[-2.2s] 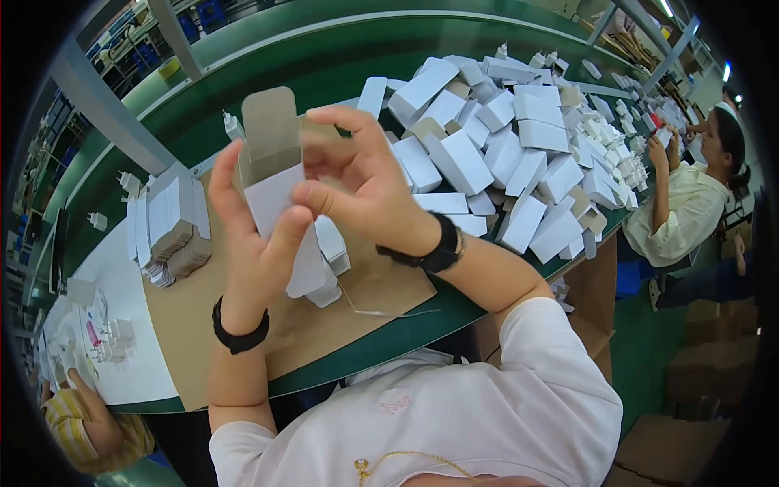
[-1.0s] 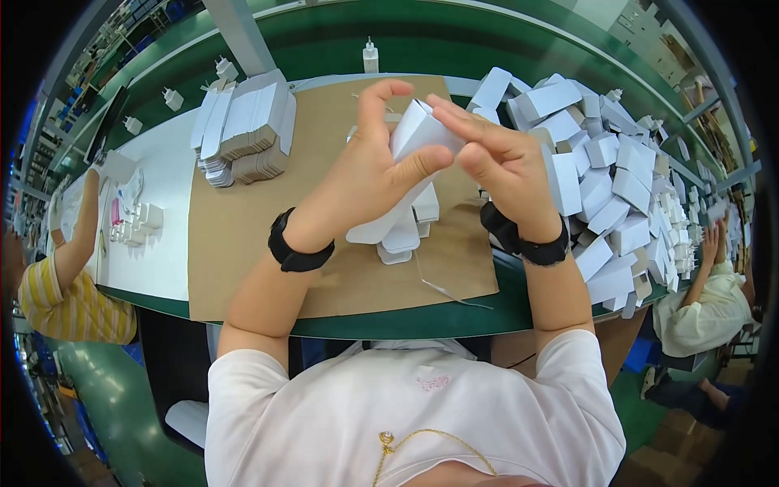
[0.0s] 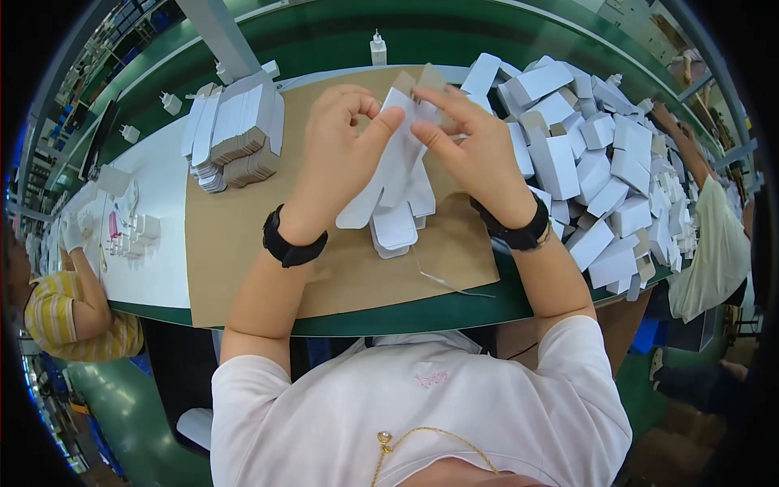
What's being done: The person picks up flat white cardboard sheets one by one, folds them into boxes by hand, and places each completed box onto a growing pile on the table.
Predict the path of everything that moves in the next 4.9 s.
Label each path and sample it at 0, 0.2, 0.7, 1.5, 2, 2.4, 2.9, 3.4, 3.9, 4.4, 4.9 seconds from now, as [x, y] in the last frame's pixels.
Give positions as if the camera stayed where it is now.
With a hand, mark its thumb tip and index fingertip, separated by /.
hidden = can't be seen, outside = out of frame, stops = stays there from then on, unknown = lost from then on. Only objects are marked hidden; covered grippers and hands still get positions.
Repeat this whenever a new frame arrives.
white cardboard box: [392, 152] [401, 151] [419, 135] [418, 171] [414, 159] [402, 156] hidden hidden hidden hidden hidden
white cardboard box: hidden hidden hidden hidden hidden hidden [390, 163] [424, 140] [415, 148] [428, 150] [410, 164]
left hand: [397, 117]/[379, 121] [404, 118]/[383, 124] [436, 140]/[395, 73] [433, 140]/[413, 92] [439, 161]/[410, 93] [432, 159]/[400, 89] [378, 170]/[344, 170] [420, 158]/[397, 165] [419, 156]/[418, 141] [436, 146]/[396, 77] [429, 133]/[403, 98]
right hand: [417, 131]/[420, 90] [415, 133]/[417, 99] [436, 121]/[454, 76] [458, 126]/[455, 92] [465, 120]/[446, 96] [442, 151]/[427, 110] [605, 71]/[616, 58] [436, 113]/[444, 66] [425, 130]/[431, 99] [433, 124]/[436, 111] [465, 112]/[446, 98]

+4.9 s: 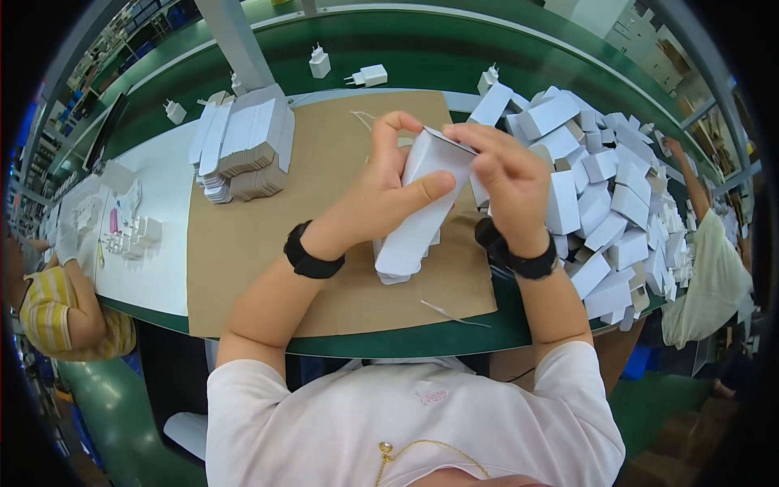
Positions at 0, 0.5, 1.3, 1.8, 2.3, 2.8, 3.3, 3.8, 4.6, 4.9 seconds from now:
white cardboard box: hidden hidden [382, 203] [411, 204] [414, 192] [452, 160] [441, 170] [431, 195] [418, 184] hidden
left hand: [444, 169]/[418, 129] [455, 189]/[423, 125] [376, 175]/[350, 149] [404, 130]/[384, 132] [395, 125]/[374, 127] [474, 203]/[435, 109] [480, 218]/[430, 114] [451, 166]/[429, 123] [456, 184]/[420, 118] [396, 174]/[359, 160]
right hand: [481, 151]/[463, 134] [473, 167]/[454, 143] [501, 144]/[497, 117] [423, 187]/[420, 141] [409, 193]/[423, 145] [463, 171]/[469, 148] [464, 194]/[474, 179] [469, 167]/[458, 155] [460, 181]/[444, 143] [634, 123]/[647, 100]

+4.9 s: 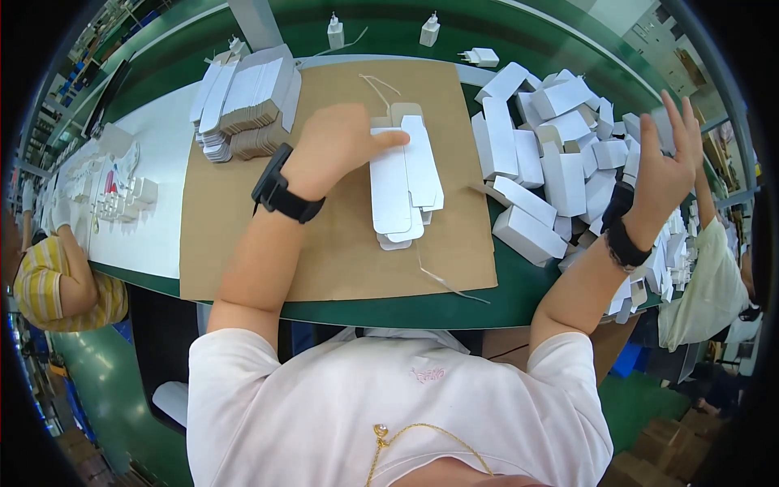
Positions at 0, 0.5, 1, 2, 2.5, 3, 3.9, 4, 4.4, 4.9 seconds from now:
white cardboard box: [402, 173] [376, 164] [413, 135] [374, 179] [370, 176] hidden hidden hidden hidden hidden
white cardboard box: hidden hidden hidden hidden hidden [390, 179] [390, 163] [382, 164] [392, 186] [386, 171]
left hand: [400, 140]/[362, 124] [385, 153]/[349, 144] [415, 157]/[388, 139] [403, 184]/[365, 118] [404, 187]/[363, 120] [379, 165]/[347, 169] [390, 166]/[372, 106] [392, 169]/[369, 101] [395, 162]/[390, 124] [403, 178]/[380, 118]
right hand: [646, 109]/[659, 88] [458, 137]/[453, 104] [421, 142]/[426, 121] [413, 146]/[399, 119] [401, 156]/[387, 135] [581, 88]/[587, 69] [394, 174]/[424, 147] [392, 180]/[413, 149] [425, 160]/[414, 140] [427, 144]/[407, 117]

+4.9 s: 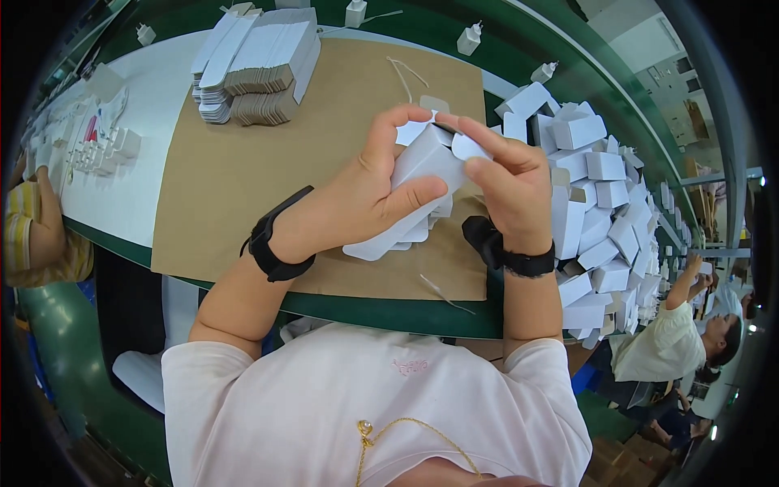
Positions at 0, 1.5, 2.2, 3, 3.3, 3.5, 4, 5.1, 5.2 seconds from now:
white cardboard box: hidden [443, 158] [427, 190] [421, 196] [453, 163] hidden hidden hidden hidden
white cardboard box: hidden hidden [371, 146] [371, 146] [371, 146] [404, 148] [455, 138] [405, 182] [418, 184]
left hand: [440, 190]/[424, 117] [436, 192]/[417, 163] [441, 179]/[444, 123] [431, 189]/[421, 125] [402, 147]/[384, 99] [377, 142]/[356, 116] [431, 190]/[420, 158] [439, 197]/[408, 113] [442, 206]/[414, 116]
right hand: [470, 160]/[457, 125] [452, 158]/[465, 140] [500, 164]/[460, 149] [465, 157]/[452, 134] [518, 146]/[523, 118] [618, 138]/[627, 125] [465, 133]/[478, 100] [462, 157]/[447, 130] [465, 156]/[454, 126]

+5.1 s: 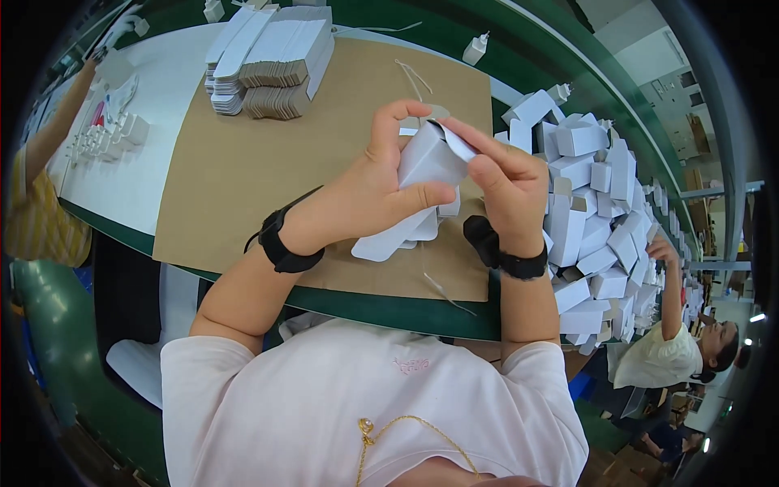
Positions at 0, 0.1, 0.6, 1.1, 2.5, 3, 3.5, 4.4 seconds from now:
white cardboard box: hidden hidden hidden [417, 173] [436, 190] [433, 190] hidden hidden
white cardboard box: hidden hidden hidden hidden hidden hidden [411, 163] [435, 179]
left hand: [453, 194]/[426, 113] [456, 204]/[431, 116] [459, 198]/[431, 118] [411, 167]/[383, 158] [463, 190]/[444, 115] [457, 213]/[435, 124] [405, 151]/[372, 137] [460, 179]/[437, 113]
right hand: [477, 158]/[462, 131] [478, 157]/[469, 128] [467, 181]/[454, 151] [574, 140]/[580, 125] [483, 163]/[466, 145] [483, 158]/[468, 137] [641, 167]/[658, 154] [480, 154]/[489, 125]

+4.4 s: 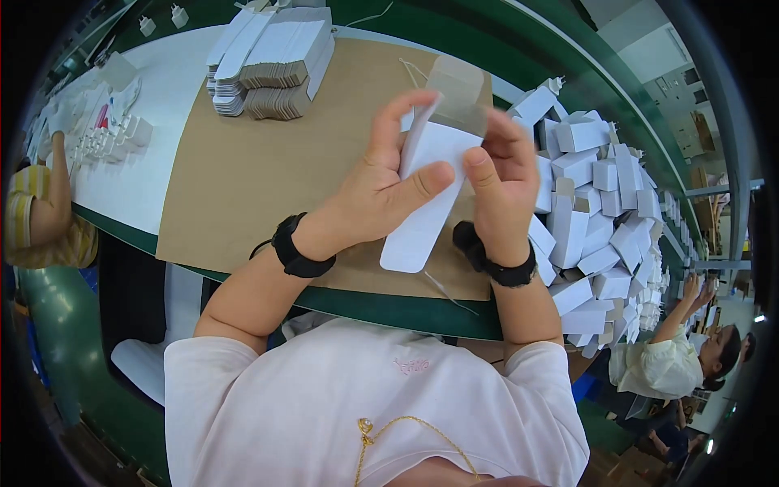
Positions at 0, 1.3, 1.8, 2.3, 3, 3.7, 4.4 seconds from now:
white cardboard box: hidden hidden [387, 162] [439, 145] [422, 179] [417, 181] hidden
left hand: [452, 176]/[430, 111] [439, 173]/[415, 114] [403, 156]/[367, 114] [439, 181]/[430, 118] [452, 174]/[421, 119] [450, 172]/[414, 112] [413, 163]/[399, 161]
right hand: [473, 151]/[483, 122] [466, 165]/[461, 127] [512, 140]/[517, 112] [436, 162]/[452, 135] [461, 164]/[459, 135] [470, 169]/[463, 137] [455, 153]/[464, 111]

